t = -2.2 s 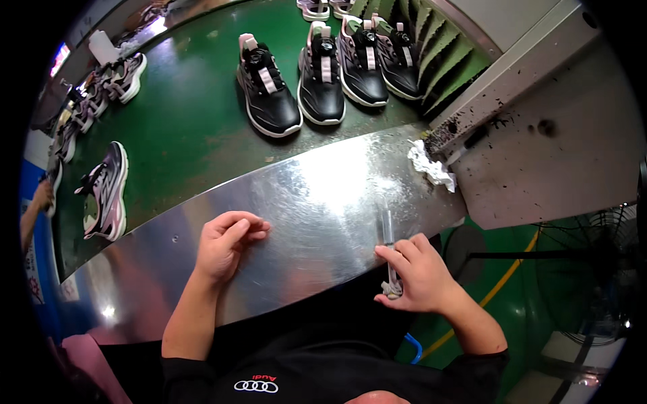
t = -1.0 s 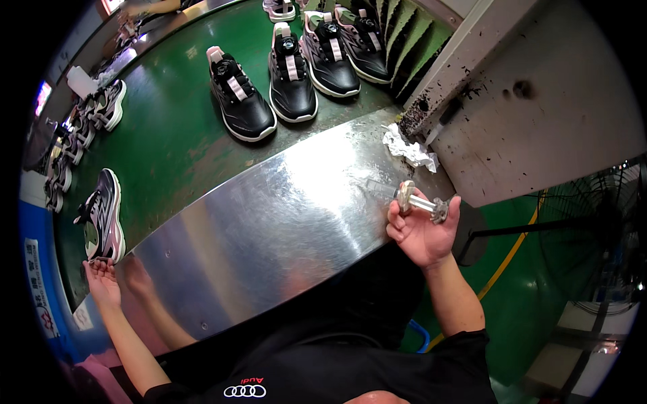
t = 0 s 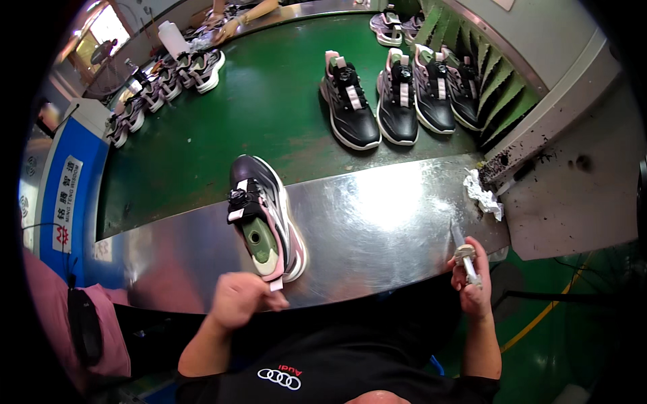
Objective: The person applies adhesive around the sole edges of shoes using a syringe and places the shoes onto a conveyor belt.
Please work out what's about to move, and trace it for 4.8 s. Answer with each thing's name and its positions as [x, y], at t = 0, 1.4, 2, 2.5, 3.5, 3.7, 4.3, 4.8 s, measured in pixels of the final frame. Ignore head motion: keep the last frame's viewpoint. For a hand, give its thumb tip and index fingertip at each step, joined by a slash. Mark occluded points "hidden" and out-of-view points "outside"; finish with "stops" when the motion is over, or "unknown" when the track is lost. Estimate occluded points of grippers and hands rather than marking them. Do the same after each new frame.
black and pink sneaker: [265, 217] [287, 269] [285, 267] [275, 252] [271, 242] [270, 242] [260, 248] [243, 268]
clear glue syringe: [463, 252] [349, 285] [350, 278] [359, 272] [358, 313] [359, 318] [362, 314] [352, 303]
left hand: [256, 276]/[266, 287] [266, 275]/[259, 204] [260, 267]/[256, 200] [237, 235]/[255, 182] [217, 193]/[247, 176] [218, 188]/[245, 175] [211, 192]/[232, 186] [179, 250]/[191, 241]
right hand: [470, 290]/[468, 239] [495, 364]/[357, 281] [479, 354]/[363, 275] [456, 340]/[368, 270] [426, 372]/[360, 314] [423, 377]/[361, 319] [418, 371]/[362, 316] [391, 367]/[351, 305]

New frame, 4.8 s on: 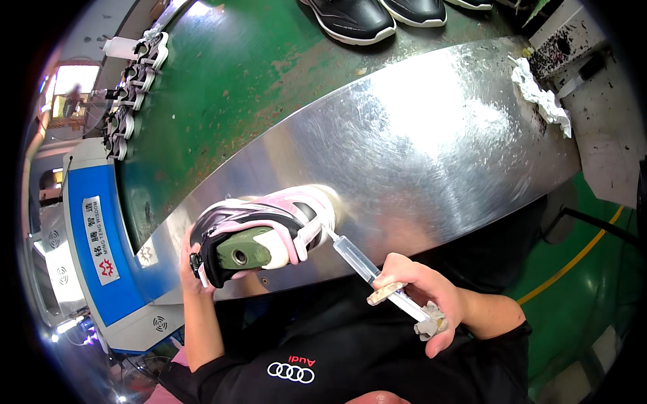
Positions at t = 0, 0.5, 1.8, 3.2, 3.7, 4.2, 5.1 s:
black and pink sneaker: [261, 232] [269, 249] [293, 241] [315, 201] [300, 195] [273, 239] [285, 22]
clear glue syringe: [376, 278] [363, 290] [392, 395] [420, 352] [409, 345] [455, 199] [472, 135]
left hand: [187, 241]/[200, 223] [222, 294]/[226, 266] [328, 320]/[355, 287] [380, 265]/[408, 231] [369, 261]/[398, 229] [275, 318]/[297, 266] [286, 180]/[279, 143]
right hand: [426, 362]/[375, 280] [399, 369]/[361, 291] outside/[404, 388] [396, 384]/[404, 359] [393, 378]/[400, 358] [419, 244]/[450, 188] [469, 203]/[464, 137]

